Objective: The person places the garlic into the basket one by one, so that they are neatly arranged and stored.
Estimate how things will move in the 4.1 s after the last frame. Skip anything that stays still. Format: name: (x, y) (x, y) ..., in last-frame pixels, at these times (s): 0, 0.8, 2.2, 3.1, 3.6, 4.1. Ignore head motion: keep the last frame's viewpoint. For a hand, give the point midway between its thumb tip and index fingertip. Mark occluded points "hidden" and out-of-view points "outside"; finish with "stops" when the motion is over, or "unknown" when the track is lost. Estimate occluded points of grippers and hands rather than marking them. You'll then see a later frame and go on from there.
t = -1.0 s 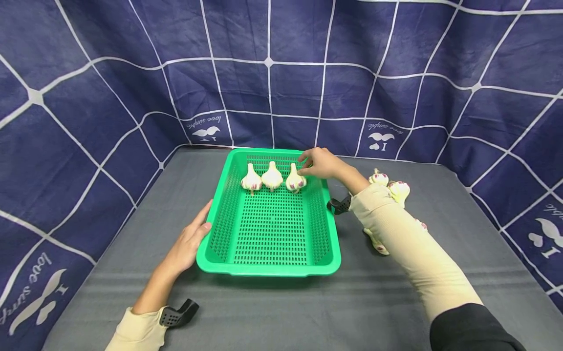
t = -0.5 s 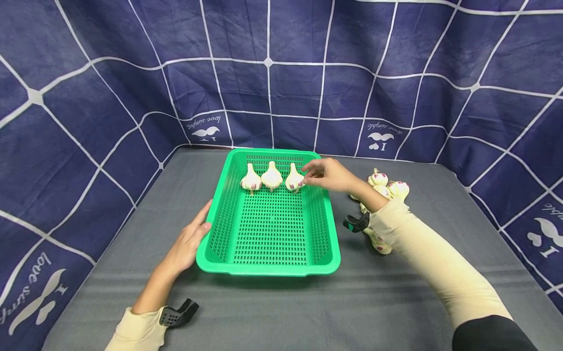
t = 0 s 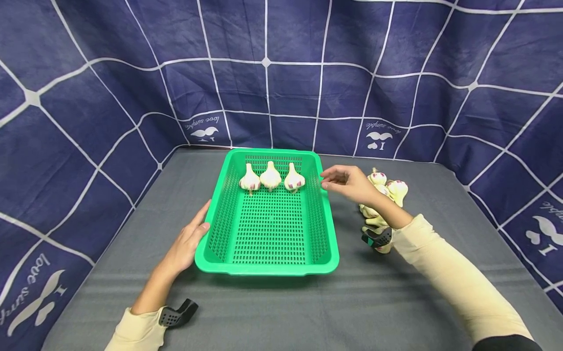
white garlic bulb with purple marks: (382, 245) (382, 245) (382, 237) (379, 235) (378, 226) (378, 218)
right hand: (320, 182) (352, 189) (372, 240) (373, 236) (375, 226) (376, 219)

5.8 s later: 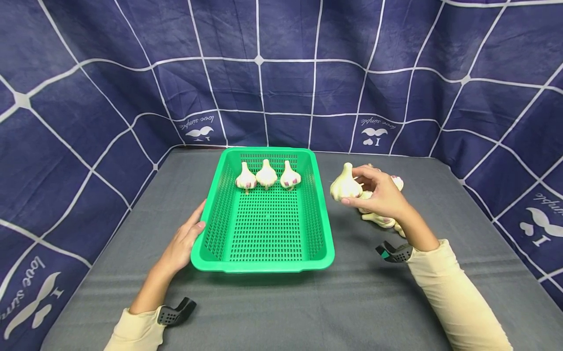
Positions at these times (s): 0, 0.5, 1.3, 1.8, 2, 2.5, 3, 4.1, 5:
white garlic bulb with purple marks: (346, 187) (333, 185) (308, 179) (295, 177) (291, 176) (282, 178) (272, 181) (250, 182) (241, 197)
right hand: (346, 189) (331, 187) (306, 180) (291, 175) (286, 175) (277, 179) (266, 183) (246, 180) (239, 194)

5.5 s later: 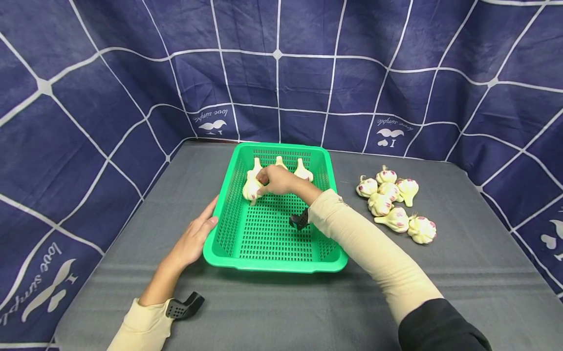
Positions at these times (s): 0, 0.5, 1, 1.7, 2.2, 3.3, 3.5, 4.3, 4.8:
right hand: (252, 186) (255, 187) (255, 185) (259, 181) (277, 177) (320, 184) (328, 187) (359, 191) (383, 194)

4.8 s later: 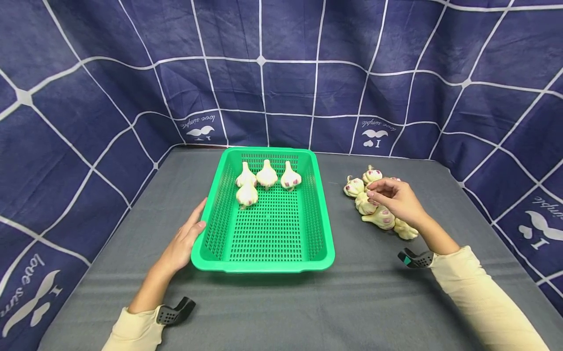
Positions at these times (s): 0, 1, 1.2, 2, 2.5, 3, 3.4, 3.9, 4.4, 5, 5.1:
white garlic bulb with purple marks: (406, 229) (406, 229) (406, 229) (409, 227) (416, 229) (415, 221) (402, 215) (388, 209) (376, 207) (368, 195) (363, 192)
right hand: (368, 193) (408, 210) (411, 217) (411, 230) (417, 232) (415, 226) (400, 220) (385, 214) (372, 211) (361, 197) (355, 195)

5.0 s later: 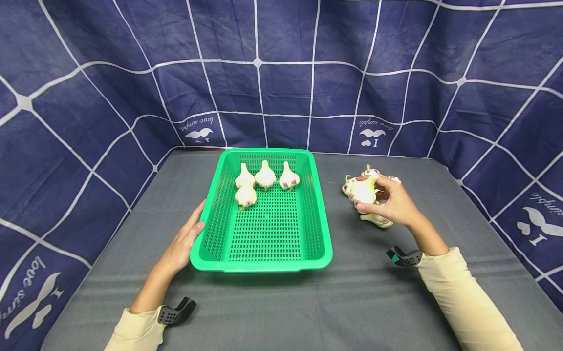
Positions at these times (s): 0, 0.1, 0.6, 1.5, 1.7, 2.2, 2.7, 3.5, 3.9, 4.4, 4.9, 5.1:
white garlic bulb with purple marks: (363, 193) (359, 190) (341, 181) (314, 173) (309, 173) (296, 168) (288, 171) (269, 178) (266, 187) (269, 194) stops
right hand: (358, 196) (353, 194) (335, 186) (308, 177) (304, 177) (292, 171) (283, 173) (264, 182) (262, 190) (265, 195) (263, 194) (262, 190)

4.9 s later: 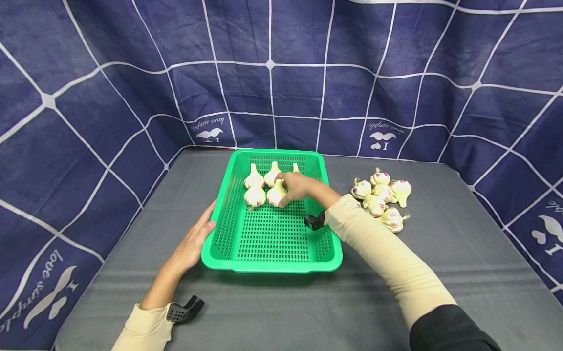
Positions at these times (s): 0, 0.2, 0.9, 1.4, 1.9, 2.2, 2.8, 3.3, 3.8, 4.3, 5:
right hand: (272, 194) (272, 190) (271, 186) (278, 178) (300, 181) (313, 184) (341, 186) (368, 196) (387, 216) (389, 218) (394, 224)

